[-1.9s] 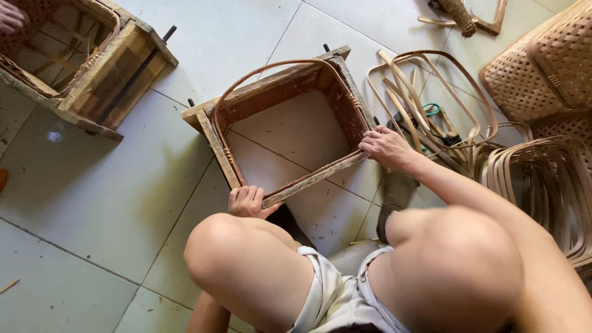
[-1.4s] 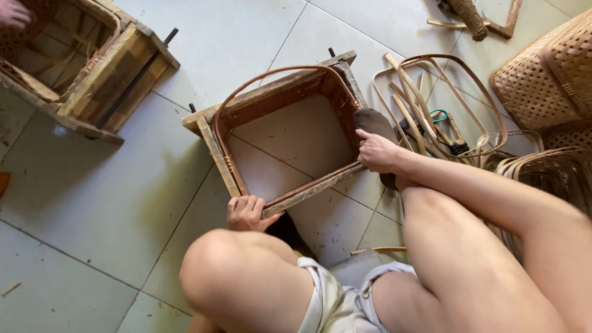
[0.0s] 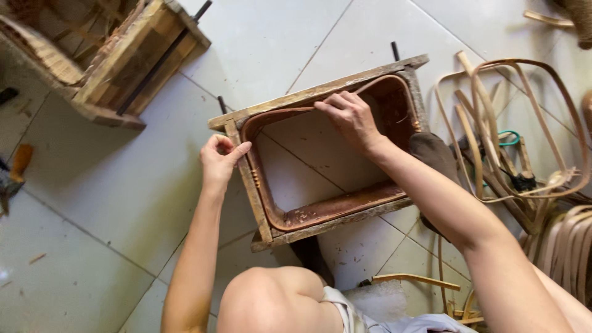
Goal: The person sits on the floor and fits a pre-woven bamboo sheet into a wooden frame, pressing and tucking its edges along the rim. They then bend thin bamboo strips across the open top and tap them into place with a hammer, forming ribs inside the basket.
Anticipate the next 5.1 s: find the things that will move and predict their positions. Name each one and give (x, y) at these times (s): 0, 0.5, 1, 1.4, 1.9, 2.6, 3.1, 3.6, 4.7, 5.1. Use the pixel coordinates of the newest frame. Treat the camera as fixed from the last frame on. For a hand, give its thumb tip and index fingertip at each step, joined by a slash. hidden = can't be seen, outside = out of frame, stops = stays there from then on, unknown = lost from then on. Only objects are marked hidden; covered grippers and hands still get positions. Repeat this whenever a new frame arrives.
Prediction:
rectangular wooden mould frame: (326, 155) (326, 155) (326, 155) (326, 155) (322, 150) (322, 163) (306, 143) (317, 155) (338, 152) (338, 152)
brown bamboo rim hoop: (529, 128) (529, 128) (529, 128) (529, 128) (529, 128) (529, 128) (529, 128) (529, 128) (407, 43) (352, 114)
left hand: (249, 144)/(233, 145) (320, 113)/(314, 110) (319, 109)/(315, 88) (301, 242)/(288, 226) (301, 231)/(287, 217) (238, 187)/(237, 177) (206, 170)/(204, 166) (235, 184)/(228, 173) (322, 194)/(325, 183) (285, 201)/(288, 193)
right hand: (330, 111)/(317, 103) (391, 93)/(394, 61) (411, 91)/(404, 57) (444, 94)/(438, 81) (426, 189)/(416, 173) (403, 133)/(402, 122) (448, 111)/(447, 99) (416, 135)/(413, 129) (464, 181)/(461, 168) (457, 168)/(466, 143)

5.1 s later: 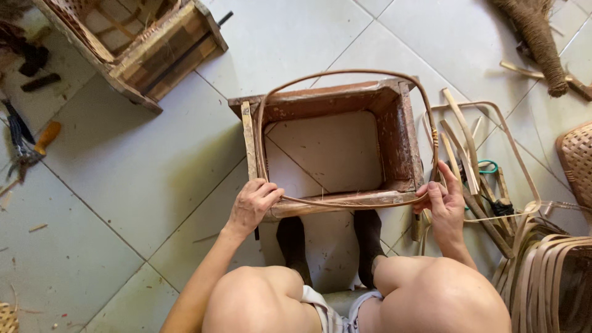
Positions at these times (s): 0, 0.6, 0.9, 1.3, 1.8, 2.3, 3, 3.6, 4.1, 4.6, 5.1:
brown bamboo rim hoop: (345, 137) (329, 133) (329, 144) (328, 142) (327, 141) (325, 149) (327, 156) (328, 165) (328, 167) (319, 166) (320, 168)
left hand: (275, 199)/(279, 191) (289, 219)/(275, 203) (292, 222)/(276, 206) (291, 219)/(274, 206) (291, 219)/(275, 206) (297, 229)/(277, 220) (296, 236)/(276, 222) (252, 141)/(241, 141) (254, 144)/(241, 147) (327, 129)/(320, 123) (325, 131)/(319, 127)
right hand: (431, 185)/(439, 164) (398, 166)/(407, 140) (407, 187)/(416, 162) (406, 185)/(411, 161) (405, 203)/(402, 194) (401, 208)/(408, 206) (357, 118)/(343, 103) (336, 128)/(325, 121) (335, 129)/(324, 123) (384, 123)/(401, 94) (401, 129)/(403, 99)

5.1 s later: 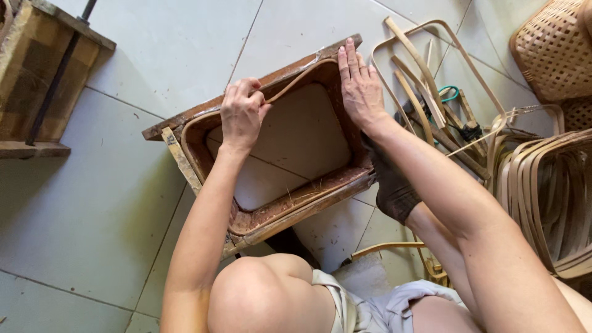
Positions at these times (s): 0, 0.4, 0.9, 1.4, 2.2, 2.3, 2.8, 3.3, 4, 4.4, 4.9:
rectangular wooden mould frame: (273, 148) (273, 148) (273, 148) (275, 146) (282, 146) (281, 144) (278, 148) (278, 148) (283, 142) (284, 125) (277, 125)
brown bamboo rim hoop: (278, 148) (277, 147) (277, 142) (284, 137) (284, 146) (282, 146) (281, 145) (281, 149) (286, 142) (280, 123) (280, 123)
left hand: (269, 106)/(260, 105) (269, 103)/(261, 101) (259, 191)/(245, 179) (268, 228)/(250, 219) (287, 100)/(257, 76) (291, 98)/(260, 83) (288, 108)/(261, 77) (305, 227)/(301, 196) (312, 216)/(311, 189) (204, 220)/(181, 215) outside
right hand: (350, 77)/(343, 41) (351, 79)/(345, 44) (350, 83)/(346, 41) (428, 147)/(404, 133) (294, 216)/(294, 206) (293, 214)/(296, 206) (305, 217)/(295, 198) (338, 210)/(314, 192) (278, 86)/(261, 65) (277, 86)/(262, 57) (305, 103)/(302, 87)

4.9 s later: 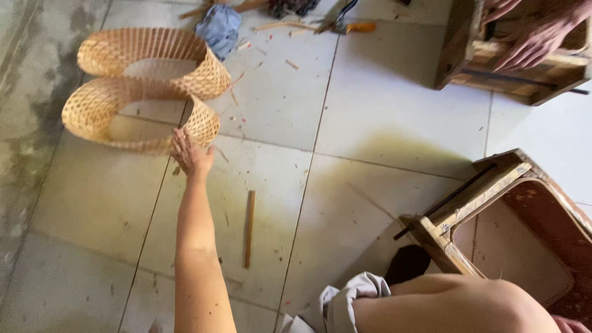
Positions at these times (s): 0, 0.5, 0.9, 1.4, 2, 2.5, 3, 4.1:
woven bamboo sheet loop: (141, 115) (216, 127) (330, 143) outside outside outside outside outside
left hand: (215, 142)/(180, 118) (281, 150)/(275, 126) (291, 188)/(292, 180) (472, 257)/(496, 260) (547, 311)/(557, 320) (580, 283)/outside outside (501, 246)/(478, 219)
right hand: (540, 296)/(552, 289) (558, 325)/(551, 318) outside/(530, 325) outside outside outside outside (547, 310)/(540, 297)

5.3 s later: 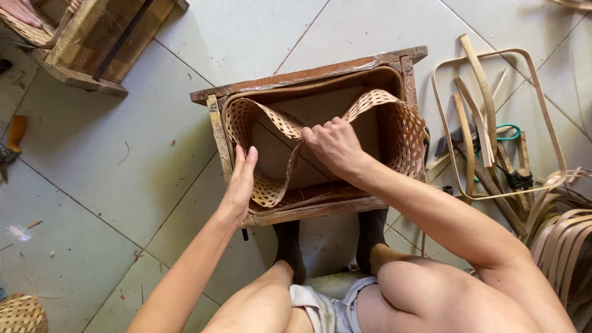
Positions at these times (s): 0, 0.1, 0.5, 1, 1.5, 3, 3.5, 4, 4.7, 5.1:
left hand: (253, 150)/(237, 146) (255, 148)/(236, 144) (298, 156)/(291, 126) (296, 144)/(298, 136) (309, 144)/(309, 136) (345, 219)/(339, 180) (341, 220)/(340, 186) (337, 222)/(341, 189) (324, 147)/(318, 118) (321, 99)/(312, 66)
right hand: (320, 134)/(320, 136) (318, 135)/(318, 137) (313, 141)/(314, 140) (414, 141)/(429, 108) (390, 141)/(389, 117) (400, 84)/(386, 47) (359, 95)/(345, 57) (309, 180)/(304, 178) (336, 130)/(332, 125) (333, 95)/(327, 85)

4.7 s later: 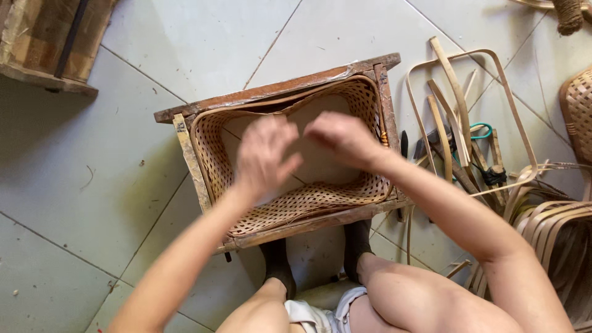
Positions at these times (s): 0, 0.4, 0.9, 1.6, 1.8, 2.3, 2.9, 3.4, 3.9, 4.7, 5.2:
left hand: (302, 157)/(294, 129) (296, 107)/(285, 75) (282, 89)/(282, 80) (290, 111)/(284, 76) (326, 205)/(308, 172) (318, 234)/(323, 211) (318, 227)/(322, 205) (326, 230)/(325, 207) (307, 228)/(311, 215) (310, 223)/(312, 217) (304, 154)/(300, 121)
right hand: (314, 140)/(309, 135) (308, 103)/(301, 94) (302, 99)/(302, 93) (363, 91)/(349, 52) (317, 144)/(316, 140) (333, 201)/(325, 180) (359, 216)/(355, 189) (372, 169)/(365, 153) (408, 209)/(388, 199) (404, 202)/(385, 196) (328, 170)/(332, 165)

